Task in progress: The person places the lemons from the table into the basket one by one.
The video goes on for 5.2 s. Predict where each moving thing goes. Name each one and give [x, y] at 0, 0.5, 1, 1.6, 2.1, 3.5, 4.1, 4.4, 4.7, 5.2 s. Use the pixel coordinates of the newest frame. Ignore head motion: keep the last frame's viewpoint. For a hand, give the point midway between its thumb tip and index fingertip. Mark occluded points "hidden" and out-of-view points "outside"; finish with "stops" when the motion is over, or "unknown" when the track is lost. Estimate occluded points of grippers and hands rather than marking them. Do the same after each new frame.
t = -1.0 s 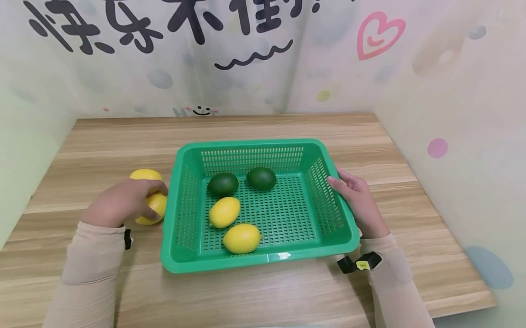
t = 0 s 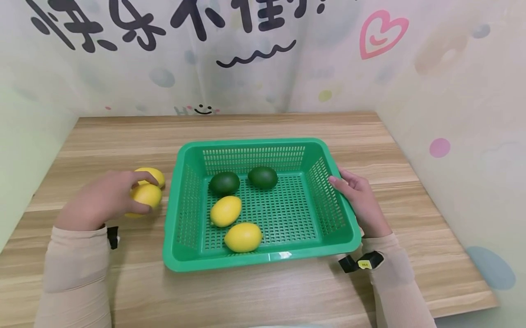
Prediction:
yellow lemon: [143, 199] [136, 190] [139, 181] [149, 177] [163, 177] [182, 179] [202, 180] [212, 176] [218, 172] [231, 172]
left hand: [153, 199] [143, 189] [146, 180] [156, 176] [170, 177] [190, 179] [207, 179] [216, 175] [221, 172] [235, 173]

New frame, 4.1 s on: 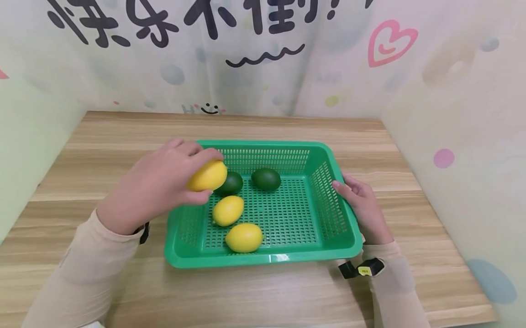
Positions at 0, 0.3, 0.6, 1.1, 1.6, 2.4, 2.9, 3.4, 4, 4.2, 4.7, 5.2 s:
yellow lemon: [207, 177] [217, 173] [224, 169] [237, 170] [250, 180] [258, 186] [263, 188] [266, 189] [272, 190] [273, 191] [274, 194] [273, 196]
left hand: [212, 176] [221, 172] [226, 170] [240, 171] [251, 180] [260, 187] [265, 189] [270, 190] [274, 192] [275, 194] [278, 198] [277, 198]

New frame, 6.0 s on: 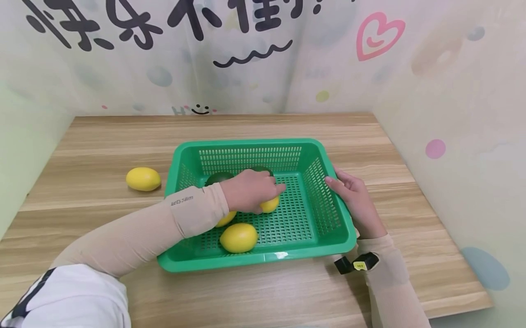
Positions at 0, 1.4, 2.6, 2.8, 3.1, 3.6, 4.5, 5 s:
left hand: [269, 202] [263, 195] [224, 167] [215, 168] [206, 166] [185, 163] [160, 160] [152, 163]

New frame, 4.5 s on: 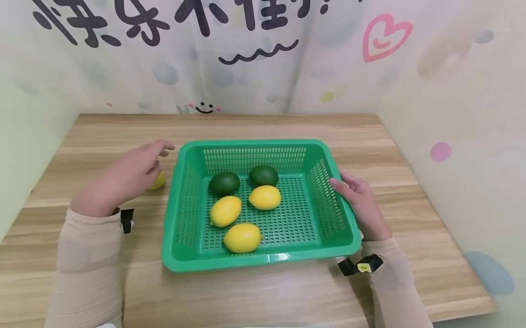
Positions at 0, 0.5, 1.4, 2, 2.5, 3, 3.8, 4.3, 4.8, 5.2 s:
yellow lemon: [153, 179] [153, 179] [149, 176] [151, 180] [153, 181] [147, 174] [138, 164] [142, 161] [138, 154] [140, 150]
left hand: [167, 156] [159, 160] [154, 179] [148, 181] [153, 188] [148, 179] [139, 169] [146, 165] [139, 157] [141, 152]

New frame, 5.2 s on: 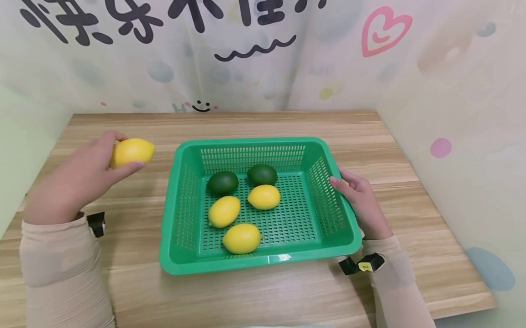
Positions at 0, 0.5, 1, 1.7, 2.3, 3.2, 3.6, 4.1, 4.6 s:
yellow lemon: [133, 153] [142, 151] [156, 153] [165, 147] [185, 144] [211, 141] [222, 147] [238, 158] [248, 164]
left hand: [136, 153] [146, 151] [157, 154] [166, 151] [185, 146] [212, 145] [222, 150] [237, 161] [247, 167]

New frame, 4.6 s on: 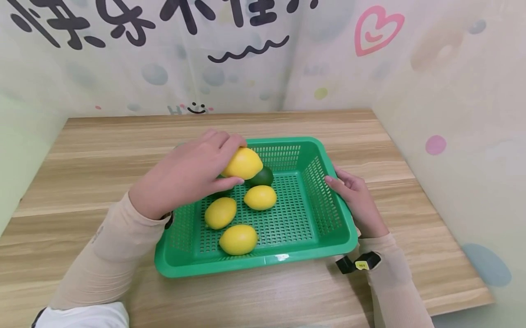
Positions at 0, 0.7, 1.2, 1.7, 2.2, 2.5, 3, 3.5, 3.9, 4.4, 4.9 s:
yellow lemon: [242, 165] [257, 182] [272, 200] [277, 209] [282, 219] [278, 226] [276, 229] [280, 232] [281, 231] [278, 224] [278, 224]
left hand: [241, 168] [255, 184] [269, 200] [275, 210] [280, 219] [276, 224] [276, 227] [281, 229] [280, 227] [246, 227] [179, 198]

